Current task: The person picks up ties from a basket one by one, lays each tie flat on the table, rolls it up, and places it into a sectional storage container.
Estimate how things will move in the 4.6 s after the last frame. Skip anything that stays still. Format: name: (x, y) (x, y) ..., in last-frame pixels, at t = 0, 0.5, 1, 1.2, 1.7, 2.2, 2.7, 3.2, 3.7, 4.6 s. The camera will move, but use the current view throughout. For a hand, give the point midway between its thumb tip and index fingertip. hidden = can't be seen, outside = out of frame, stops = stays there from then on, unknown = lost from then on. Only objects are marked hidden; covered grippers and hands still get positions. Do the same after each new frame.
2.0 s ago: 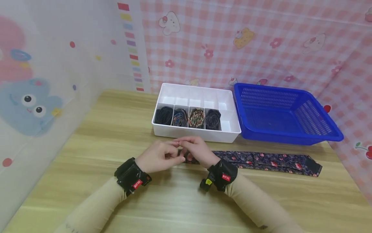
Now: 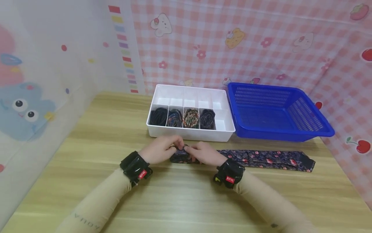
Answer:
dark floral tie: (244, 158) (244, 158) (243, 158) (244, 158) (233, 156) (242, 156) (243, 156) (226, 154) (236, 155) (203, 156)
left hand: (179, 146) (178, 155) (174, 155) (171, 153) (163, 145) (188, 157) (188, 157) (168, 150) (186, 147) (187, 152)
right hand: (187, 152) (190, 153) (187, 154) (187, 155) (179, 150) (198, 153) (199, 152) (184, 152) (197, 148) (204, 154)

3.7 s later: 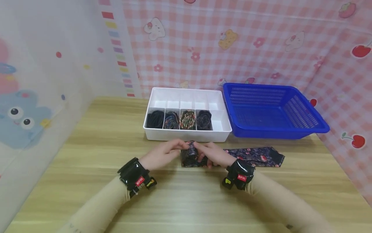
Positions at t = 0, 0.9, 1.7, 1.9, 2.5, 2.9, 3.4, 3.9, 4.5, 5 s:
dark floral tie: (234, 154) (200, 157) (183, 155) (193, 155) (211, 155) (198, 157) (176, 155) stops
left hand: (183, 148) (184, 153) (173, 148) (185, 150) (204, 169) (187, 149) (163, 150) (165, 145) (162, 149) (164, 146)
right hand: (194, 149) (202, 155) (188, 148) (196, 148) (211, 153) (206, 153) (185, 151) (182, 151) stops

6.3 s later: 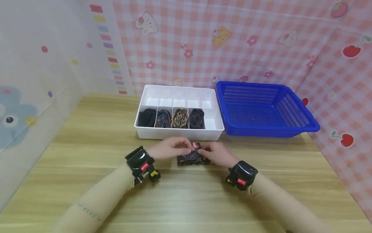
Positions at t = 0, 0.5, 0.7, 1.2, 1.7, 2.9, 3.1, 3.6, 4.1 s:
dark floral tie: (193, 156) (174, 155) (176, 154) (195, 150) (184, 149) (186, 154) (190, 155) (188, 158) (188, 155)
left hand: (189, 151) (161, 154) (165, 150) (190, 141) (177, 141) (181, 137) (188, 144) (188, 147) (188, 150)
right hand: (199, 152) (183, 151) (184, 150) (200, 145) (187, 146) (184, 148) (192, 149) (191, 153) (189, 154)

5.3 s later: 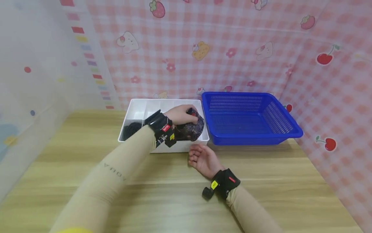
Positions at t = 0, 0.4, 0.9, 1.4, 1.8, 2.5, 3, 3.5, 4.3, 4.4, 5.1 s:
dark floral tie: (191, 128) (198, 127) (202, 130) (199, 132) stops
left hand: (195, 120) (198, 118) (200, 125) (195, 126) (132, 117) (128, 128) stops
right hand: (194, 144) (194, 145) (195, 145) (195, 145) (205, 142) (203, 131) (202, 132) (202, 130) stops

